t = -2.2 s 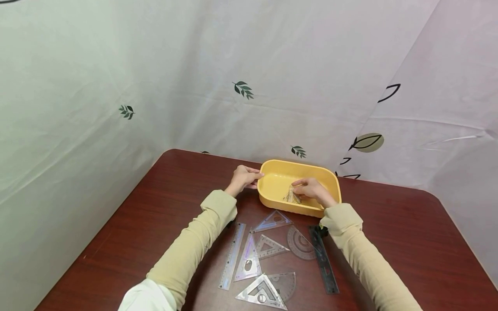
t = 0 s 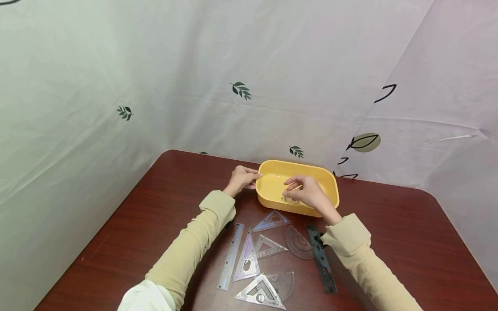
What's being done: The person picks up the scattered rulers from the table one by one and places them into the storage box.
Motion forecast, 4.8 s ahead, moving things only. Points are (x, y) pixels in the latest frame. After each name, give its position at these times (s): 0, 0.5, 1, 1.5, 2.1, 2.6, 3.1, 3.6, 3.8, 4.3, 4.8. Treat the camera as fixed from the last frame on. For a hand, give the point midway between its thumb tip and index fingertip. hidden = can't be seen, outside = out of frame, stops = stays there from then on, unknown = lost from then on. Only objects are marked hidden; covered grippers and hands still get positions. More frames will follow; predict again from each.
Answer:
right hand: (282, 191) (272, 198) (261, 210) (255, 221) (249, 229) (246, 236) (246, 239) (246, 240) (245, 240) (246, 234) (245, 234)

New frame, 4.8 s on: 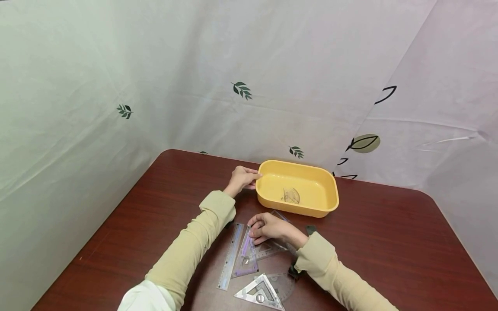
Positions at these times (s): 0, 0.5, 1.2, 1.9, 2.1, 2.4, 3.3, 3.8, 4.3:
purple transparent set square: (247, 257) (250, 254) (265, 240) (275, 217) (278, 211) (281, 203) (290, 191) stops
right hand: (245, 234) (247, 231) (259, 216) (274, 195) (278, 189) (284, 183) (299, 175) (299, 180) (300, 183)

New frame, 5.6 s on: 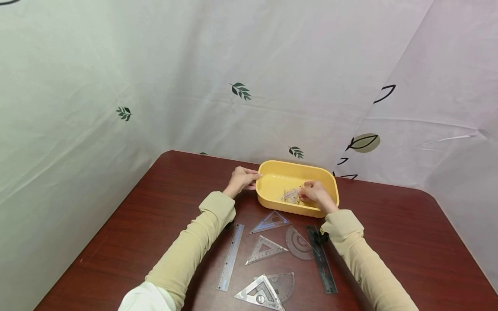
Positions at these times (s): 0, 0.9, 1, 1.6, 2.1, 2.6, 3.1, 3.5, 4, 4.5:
right hand: (300, 189) (296, 180) (294, 180) (280, 197) (273, 220) (274, 226) (270, 226) stops

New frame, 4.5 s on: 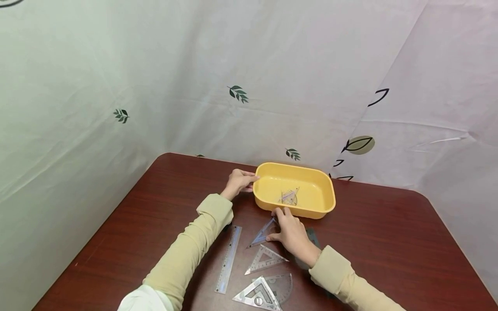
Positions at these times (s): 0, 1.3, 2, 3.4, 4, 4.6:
blue transparent set square: (268, 232) (271, 229) (280, 210) (290, 198) stops
right hand: (266, 230) (273, 221) (286, 200) (297, 193) (298, 196) (298, 192)

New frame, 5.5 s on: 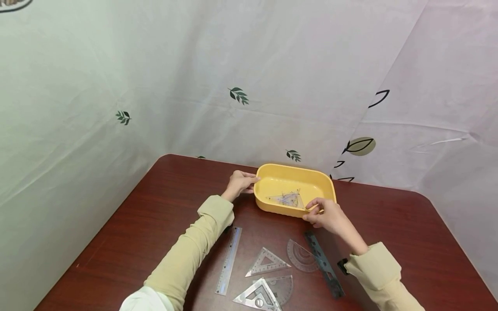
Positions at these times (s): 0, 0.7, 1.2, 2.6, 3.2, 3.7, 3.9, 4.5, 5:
green translucent straight ruler: (324, 263) (324, 263) (324, 264) (324, 262) (324, 244) (322, 221) (312, 208) (304, 197) (293, 200)
right hand: (304, 216) (312, 244) (316, 254) (320, 254) (316, 237) (314, 213) (312, 205) (298, 193) (286, 195)

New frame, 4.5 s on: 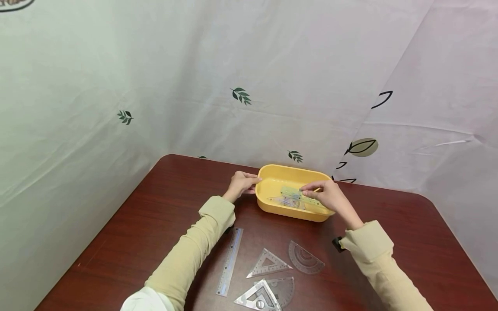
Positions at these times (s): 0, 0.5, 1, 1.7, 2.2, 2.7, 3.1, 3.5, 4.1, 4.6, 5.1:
green translucent straight ruler: (306, 198) (295, 201) stops
right hand: (301, 194) (287, 196) (286, 197) (291, 199) (291, 199) (292, 201) (293, 203) (296, 208) (299, 223) (303, 242) (305, 267)

